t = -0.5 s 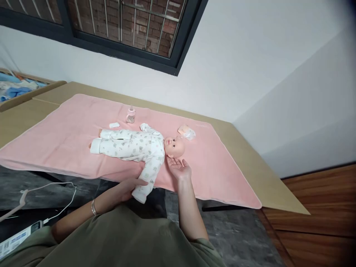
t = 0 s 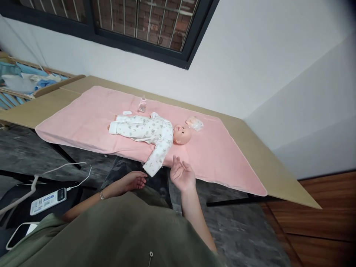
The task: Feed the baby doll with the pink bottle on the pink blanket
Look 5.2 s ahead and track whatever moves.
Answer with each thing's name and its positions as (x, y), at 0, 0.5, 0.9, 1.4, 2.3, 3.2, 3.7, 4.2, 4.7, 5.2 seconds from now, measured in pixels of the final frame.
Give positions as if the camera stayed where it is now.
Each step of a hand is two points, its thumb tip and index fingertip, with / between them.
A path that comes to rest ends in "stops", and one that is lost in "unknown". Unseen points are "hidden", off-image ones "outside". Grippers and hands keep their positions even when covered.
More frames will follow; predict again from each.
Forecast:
right hand: (180, 164)/(177, 159) (139, 191)/(136, 178) (148, 185)/(149, 172) (150, 183)/(151, 170) (146, 182)/(145, 168) (146, 179)/(147, 164) (143, 179)/(144, 165) (146, 179)/(146, 168) (146, 177)/(144, 163) (145, 177)/(143, 163)

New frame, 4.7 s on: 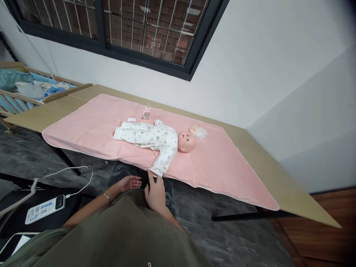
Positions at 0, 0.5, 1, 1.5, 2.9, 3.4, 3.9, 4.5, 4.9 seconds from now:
right hand: (150, 185)/(148, 170) (149, 185)/(147, 169) (150, 182)/(148, 170) (148, 179)/(145, 170) (148, 181)/(148, 172) (150, 181)/(148, 169) (149, 180)/(148, 167) (150, 174)/(149, 164) (154, 173)/(150, 167)

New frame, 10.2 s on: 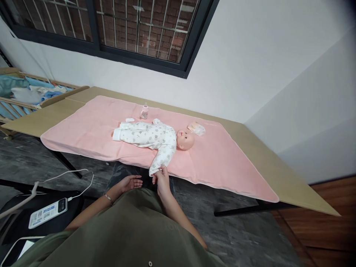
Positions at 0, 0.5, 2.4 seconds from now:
left hand: (138, 176)/(141, 177) (138, 176)/(141, 177) (146, 184)/(147, 181)

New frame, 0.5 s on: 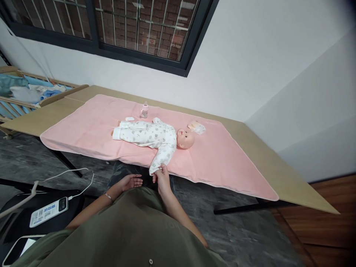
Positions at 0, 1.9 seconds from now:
left hand: (138, 174)/(141, 176) (146, 183)/(147, 180)

